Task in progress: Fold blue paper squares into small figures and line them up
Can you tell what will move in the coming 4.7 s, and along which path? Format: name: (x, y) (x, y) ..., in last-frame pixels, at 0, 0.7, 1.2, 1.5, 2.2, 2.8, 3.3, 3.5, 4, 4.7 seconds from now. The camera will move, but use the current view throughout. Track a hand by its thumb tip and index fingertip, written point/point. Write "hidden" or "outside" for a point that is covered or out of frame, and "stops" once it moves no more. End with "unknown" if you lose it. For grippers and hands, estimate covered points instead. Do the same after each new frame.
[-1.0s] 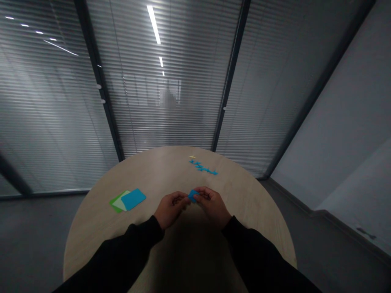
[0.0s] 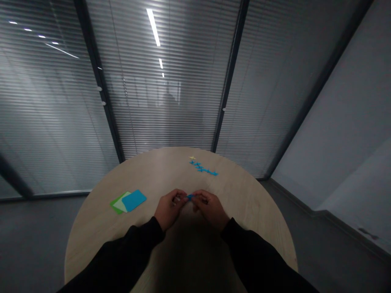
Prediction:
right hand: (191, 198)/(191, 198) (190, 203)/(190, 196) (192, 199)/(193, 198) (192, 198)/(192, 196) (193, 197)/(195, 196) (194, 195)/(199, 194) (191, 200)/(195, 189) (191, 201)/(194, 191) (191, 198)/(194, 197) (190, 201)/(189, 202)

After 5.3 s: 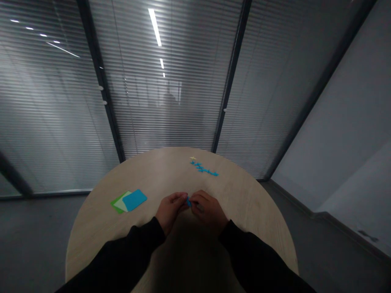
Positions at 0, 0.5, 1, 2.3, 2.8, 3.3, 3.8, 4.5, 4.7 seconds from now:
right hand: (192, 204)/(187, 205) (191, 205)/(185, 205) (191, 201)/(190, 205) (191, 201)/(191, 206) (190, 202)/(191, 207) (189, 202)/(189, 207) (187, 204)/(187, 206) (194, 197)/(195, 199) (192, 199)/(191, 197)

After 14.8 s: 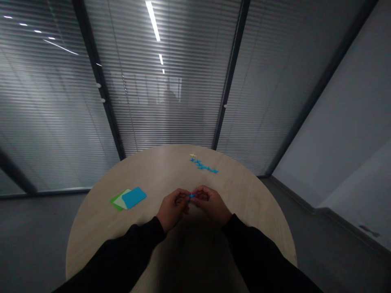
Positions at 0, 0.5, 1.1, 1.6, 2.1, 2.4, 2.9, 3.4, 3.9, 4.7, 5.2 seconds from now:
right hand: (191, 199)/(193, 195) (191, 199)/(192, 196) (191, 201)/(193, 199) (191, 201)/(193, 198) (193, 199)/(195, 198) (192, 200)/(194, 194) (192, 197)/(193, 197) (193, 195)/(195, 198) (194, 191)/(195, 197) (191, 196)/(194, 199) (189, 198)/(193, 200)

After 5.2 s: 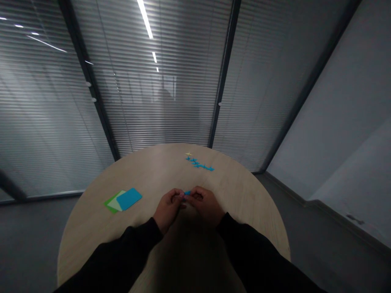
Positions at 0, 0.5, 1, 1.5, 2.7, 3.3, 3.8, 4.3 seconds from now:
left hand: (187, 194)/(185, 197) (186, 197)/(185, 202) (181, 188)/(185, 190) (186, 194)/(185, 194) (182, 189)/(187, 193) (185, 191)/(184, 187) stops
right hand: (185, 197)/(189, 199) (187, 195)/(191, 199) (189, 197)/(187, 191) (188, 197)/(185, 194) (188, 193)/(184, 194) (187, 193)/(186, 193) (187, 195)/(186, 193) (187, 197)/(183, 196)

